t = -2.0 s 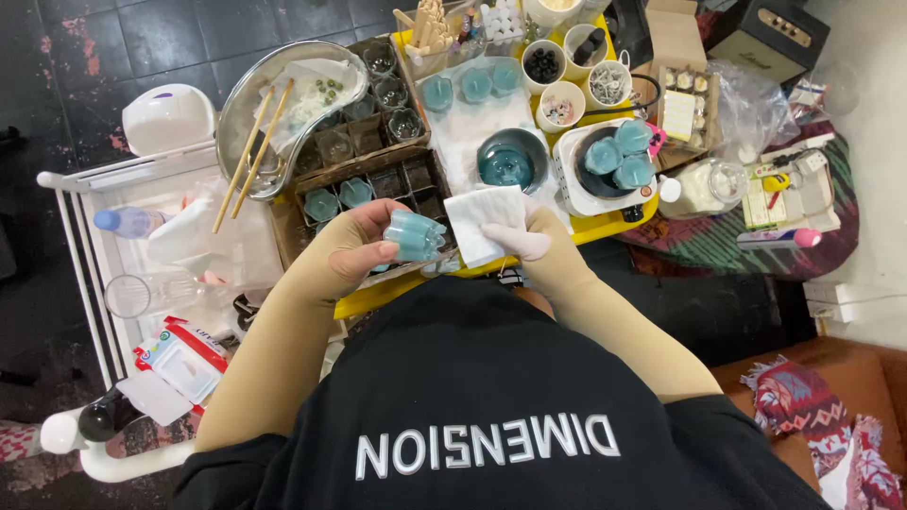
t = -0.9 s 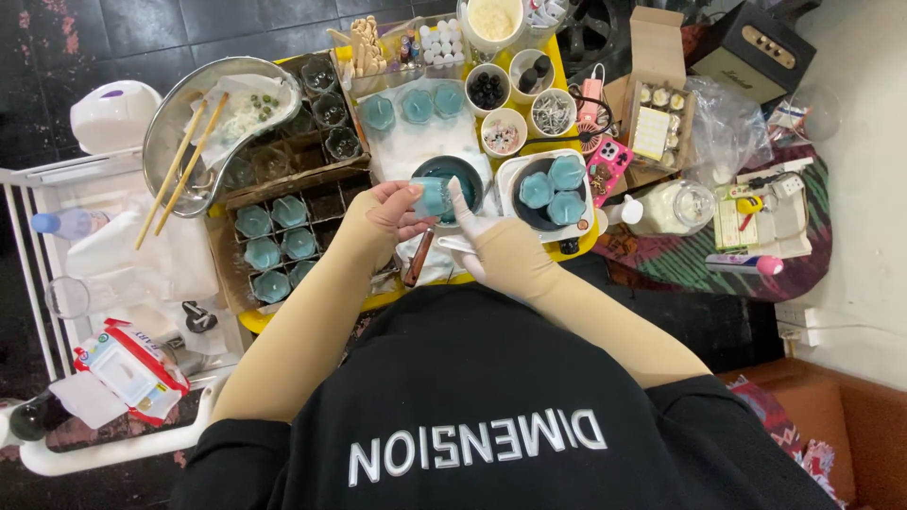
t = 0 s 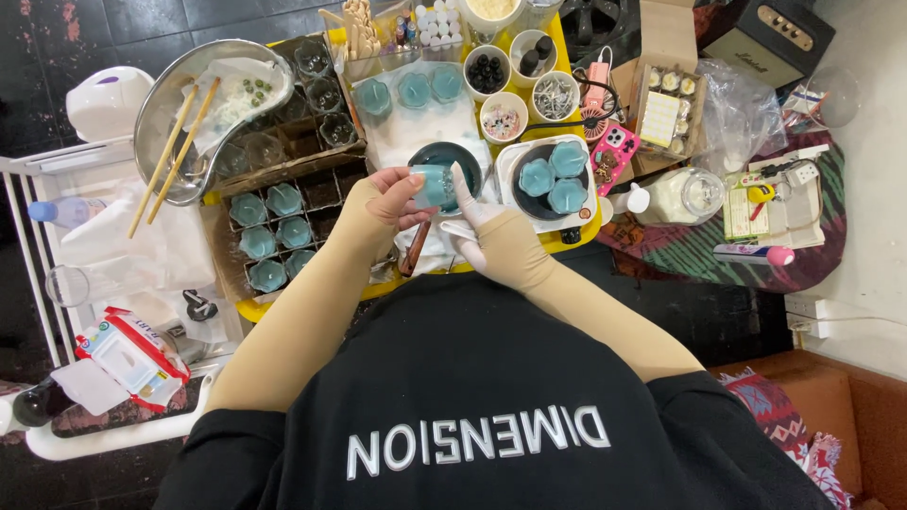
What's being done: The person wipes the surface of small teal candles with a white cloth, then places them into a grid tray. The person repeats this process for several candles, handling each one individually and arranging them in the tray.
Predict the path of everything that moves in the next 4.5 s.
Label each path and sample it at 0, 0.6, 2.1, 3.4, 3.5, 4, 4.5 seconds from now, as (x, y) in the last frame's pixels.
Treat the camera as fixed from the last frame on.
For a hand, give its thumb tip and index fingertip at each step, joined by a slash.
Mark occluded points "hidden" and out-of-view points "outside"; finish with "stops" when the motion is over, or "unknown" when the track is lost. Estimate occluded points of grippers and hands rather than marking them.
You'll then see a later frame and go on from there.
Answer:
teal candle in glass holder: (432, 186) (433, 189) (408, 184) (403, 188) (404, 188) (402, 194) (400, 194)
white cloth: (458, 234) (451, 238) (468, 260) (481, 240) (487, 241) (451, 262) (443, 266)
left hand: (417, 177)/(421, 175) (426, 195)/(424, 173) (403, 188)/(403, 172) (395, 190)/(399, 175) (395, 188)/(399, 174) (394, 196)/(399, 179) (392, 198)/(397, 182)
right hand: (456, 240)/(461, 162) (450, 241)/(466, 162) (480, 262)/(474, 204) (484, 242)/(451, 216) (487, 238)/(450, 214) (460, 265)/(470, 203) (448, 265)/(457, 202)

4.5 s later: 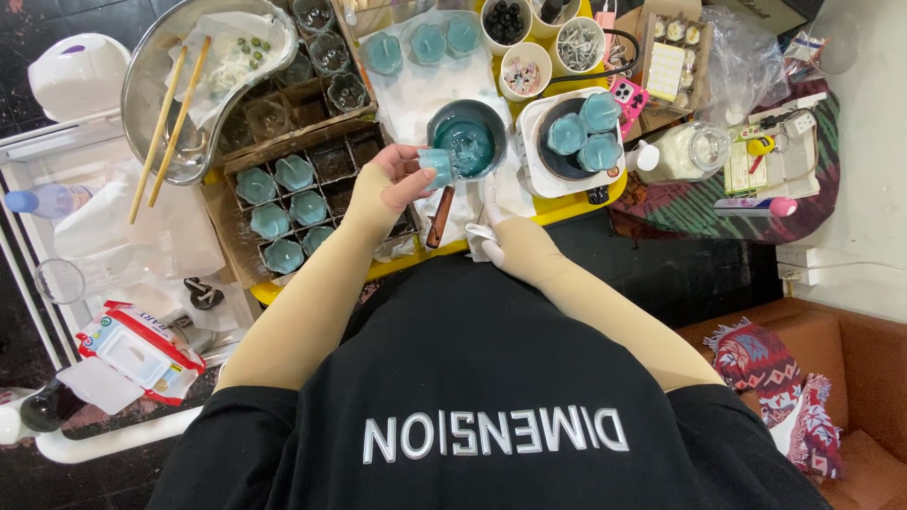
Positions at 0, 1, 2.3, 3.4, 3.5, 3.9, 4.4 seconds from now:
teal candle in glass holder: (435, 167) (451, 173) (462, 178) (453, 182) (453, 182) (466, 211) (464, 219)
white cloth: (480, 241) (507, 225) (502, 206) (501, 228) (506, 228) (529, 225) (509, 231)
left hand: (429, 172)/(430, 154) (445, 190)/(439, 156) (455, 204)/(453, 164) (449, 207)/(446, 170) (447, 208)/(446, 171) (449, 233)/(469, 198) (447, 243)/(464, 197)
right hand: (485, 240)/(494, 173) (509, 225)/(519, 164) (509, 206)/(481, 154) (516, 233)/(511, 179) (518, 235)/(525, 224) (540, 226)/(483, 168) (520, 231)/(474, 196)

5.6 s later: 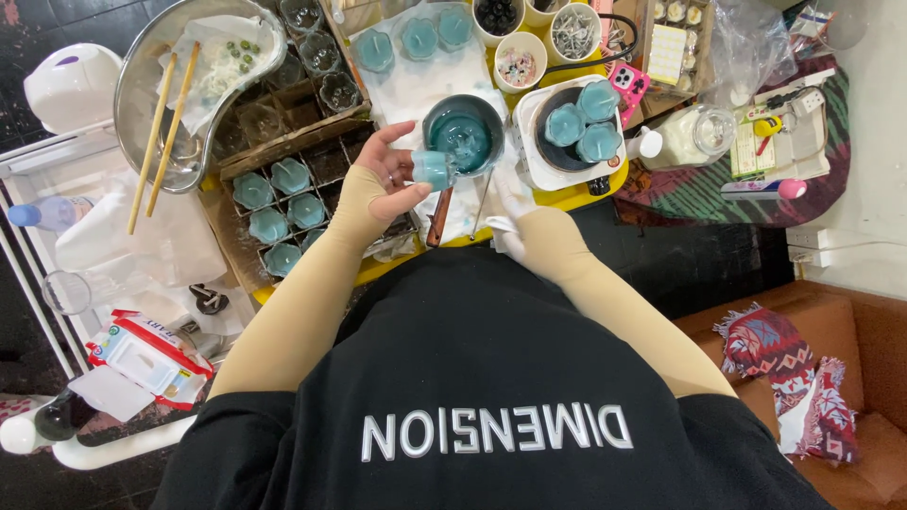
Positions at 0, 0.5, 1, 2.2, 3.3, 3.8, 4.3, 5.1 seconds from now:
teal candle in glass holder: (432, 170) (413, 199) (431, 181) (460, 202) (465, 210) (451, 189) (455, 184) (432, 157)
white cloth: (503, 234) (508, 176) (477, 182) (474, 192) (512, 158) (488, 245) (488, 254) (497, 190)
left hand: (425, 190)/(411, 126) (400, 227)/(418, 158) (416, 199)/(409, 130) (451, 233)/(416, 141) (456, 241)/(413, 190) (453, 220)/(423, 176) (454, 218)/(424, 158) (429, 178)/(367, 104)
right hand: (506, 232)/(499, 176) (516, 176)/(502, 160) (510, 167)/(477, 112) (482, 186)/(475, 153) (511, 142)/(487, 135) (480, 245)/(464, 163) (479, 247)/(453, 184) (503, 206)/(493, 144)

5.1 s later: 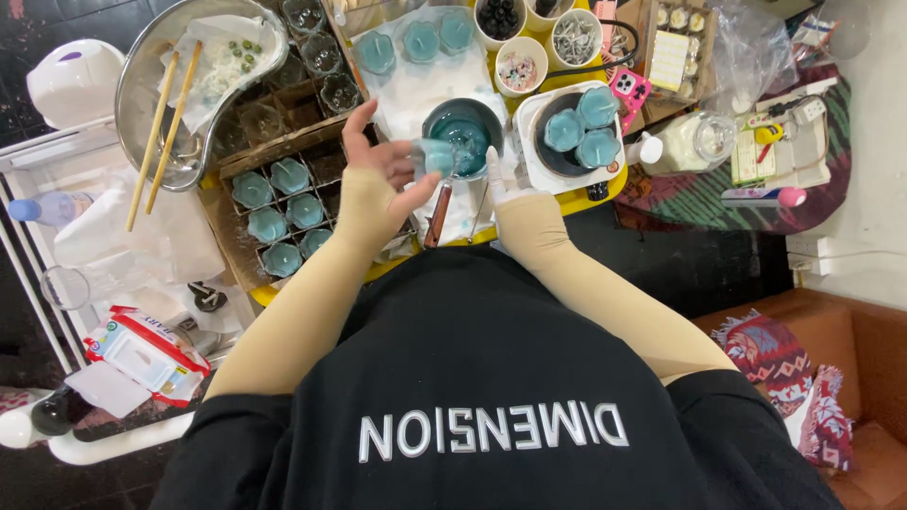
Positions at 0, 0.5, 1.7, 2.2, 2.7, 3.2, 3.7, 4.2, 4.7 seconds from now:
teal candle in glass holder: (435, 159) (452, 119) (436, 185) (419, 186) (446, 178) (457, 163) (468, 180) (481, 201) (494, 198)
white cloth: (499, 193) hidden (516, 184) (496, 158) (503, 160) (517, 160) (523, 161) (515, 188) (504, 179)
left hand: (432, 180)/(372, 105) (448, 125)/(401, 74) (423, 216)/(408, 133) (391, 197)/(431, 140) (425, 183)/(437, 125) (457, 188)/(418, 132) (465, 209)/(412, 141) (479, 233)/(454, 170) (477, 215)/(472, 202)
right hand: (505, 208)/(495, 147) (509, 209)/(499, 154) (518, 189)/(504, 136) (504, 154)/(483, 139) (505, 169)/(477, 135) (521, 187)/(508, 156) (537, 156)/(513, 122) (505, 192)/(492, 158) (497, 202)/(484, 150)

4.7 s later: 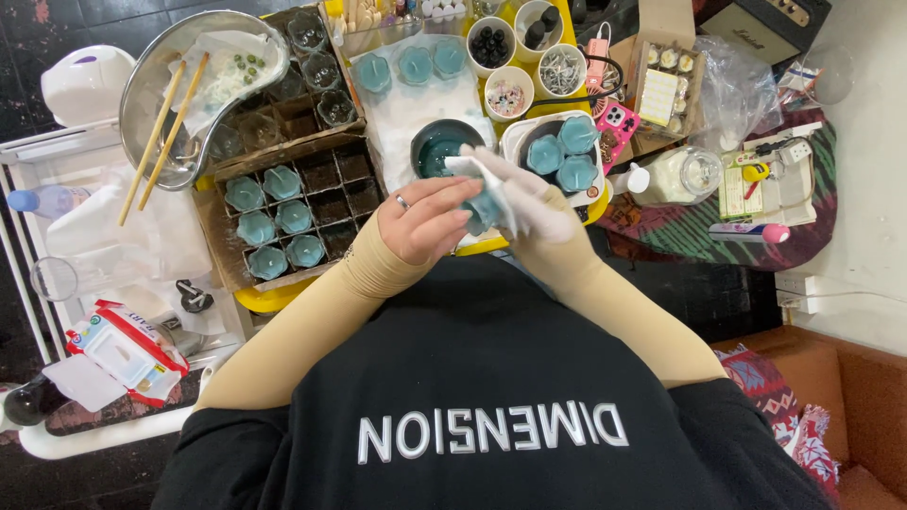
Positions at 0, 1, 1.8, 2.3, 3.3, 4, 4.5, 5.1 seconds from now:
teal candle in glass holder: (482, 210) (484, 213) (469, 221) (482, 229) (443, 199) (434, 179) (406, 111) (384, 116)
white cloth: (490, 191) (504, 179) (501, 242) (541, 191) (534, 210) (514, 206) (526, 241) (484, 228)
left hand: (466, 226)/(459, 211) (476, 238)/(468, 199) (475, 245)/(414, 146) (474, 256)/(446, 188) (418, 204)/(402, 151) (431, 201)/(384, 135) (415, 133)/(384, 68) (315, 273)/(292, 251)
right hand: (483, 213)/(473, 164) (495, 171)/(500, 167) (495, 236)/(476, 210) (586, 168)/(553, 138) (544, 187)/(519, 170) (512, 194)/(511, 164) (526, 228)/(520, 205) (486, 203)/(479, 207)

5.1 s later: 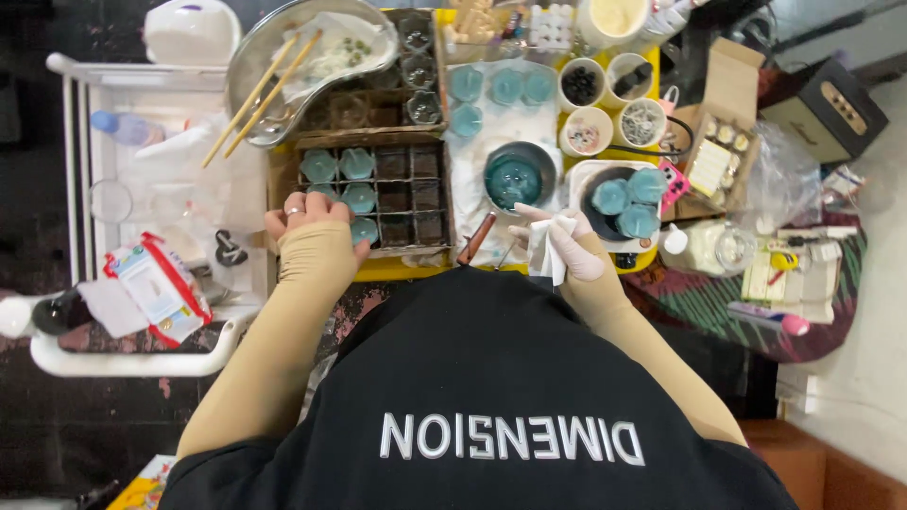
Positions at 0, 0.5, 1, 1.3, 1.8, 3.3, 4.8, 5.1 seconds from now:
white cloth: (548, 248) (521, 244) (530, 247) (529, 247) (542, 244) (558, 258) (527, 285) hidden
teal candle in glass holder: (363, 231) (351, 227) (352, 227) (351, 226) (349, 215) (523, 210) (500, 161) (498, 162)
left hand: (365, 250)/(350, 223) (361, 240)/(319, 209) (358, 244)/(320, 217) (360, 245)/(328, 230) (350, 233)/(320, 221) (519, 233)/(534, 194) (501, 168)/(490, 150) (499, 168)/(488, 151)
right hand: (558, 224)/(548, 227) (526, 222)/(512, 225) (538, 226)/(524, 224) (539, 227)/(524, 225) (552, 222)/(531, 215) (554, 247)/(565, 183) (535, 272)/(543, 261) (536, 247)/(560, 195)

